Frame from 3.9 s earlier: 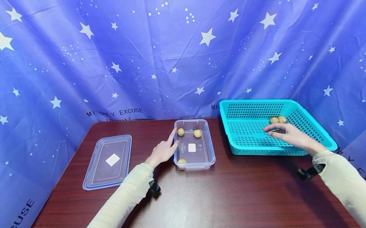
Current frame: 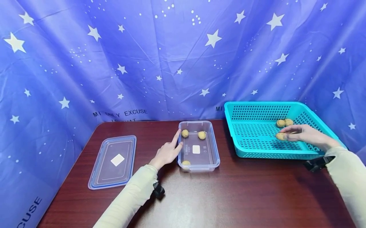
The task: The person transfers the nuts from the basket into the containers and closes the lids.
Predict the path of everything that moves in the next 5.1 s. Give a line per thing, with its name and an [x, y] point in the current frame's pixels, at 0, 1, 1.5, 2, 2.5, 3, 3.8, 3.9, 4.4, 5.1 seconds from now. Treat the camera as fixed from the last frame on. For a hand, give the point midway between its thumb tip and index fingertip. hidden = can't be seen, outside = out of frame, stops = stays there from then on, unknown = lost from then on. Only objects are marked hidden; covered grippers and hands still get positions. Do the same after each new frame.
tan walnut: [281, 136] [270, 135] [261, 135] [252, 135] [245, 133] [231, 128] [198, 149] [196, 152] [195, 161] [195, 161]
right hand: [287, 135] [276, 134] [266, 134] [257, 134] [249, 132] [236, 127] [202, 148] [199, 151] [198, 155] [212, 142]

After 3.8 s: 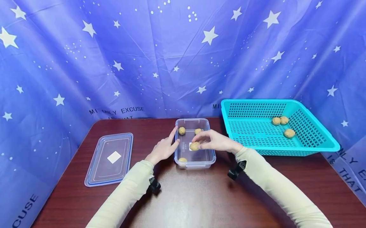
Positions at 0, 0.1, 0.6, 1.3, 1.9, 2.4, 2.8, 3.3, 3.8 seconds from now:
tan walnut: [194, 146] [193, 149] [192, 158] stops
right hand: [198, 145] [196, 148] [194, 152] [208, 140] [232, 129] [246, 121] [256, 117] [267, 110] [275, 109]

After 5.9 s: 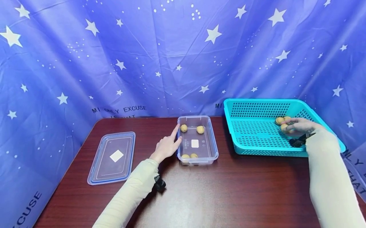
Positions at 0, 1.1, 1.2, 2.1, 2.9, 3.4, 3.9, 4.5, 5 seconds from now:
tan walnut: hidden [265, 113] [262, 112] [240, 112] [222, 124] [209, 129] [197, 138] [188, 149] [186, 146]

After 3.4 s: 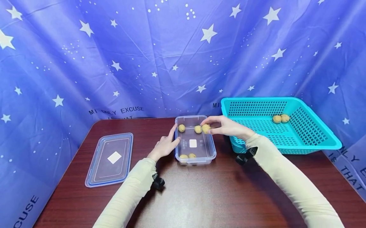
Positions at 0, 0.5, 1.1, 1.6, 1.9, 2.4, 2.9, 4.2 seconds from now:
tan walnut: [206, 129] [195, 138] [185, 149] [184, 146] stops
right hand: [206, 130] [194, 139] [186, 149] [190, 142] [195, 138] [208, 131] [221, 123] [265, 103]

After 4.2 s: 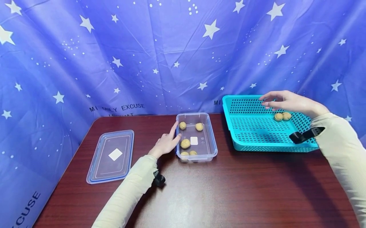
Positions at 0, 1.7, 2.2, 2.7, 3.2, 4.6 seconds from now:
tan walnut: [278, 117] [278, 117] [277, 116] [277, 117] [269, 122] [254, 112]
right hand: [267, 101] [278, 108] [281, 111] [280, 114] [272, 122] [257, 111]

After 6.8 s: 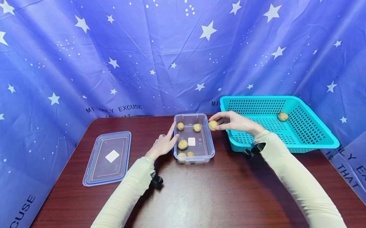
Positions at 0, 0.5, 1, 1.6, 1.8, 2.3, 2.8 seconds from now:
tan walnut: [213, 125] [200, 129] [193, 137] [192, 147] stops
right hand: [215, 125] [203, 130] [195, 137] [197, 138] [201, 135] [212, 126] [223, 121]

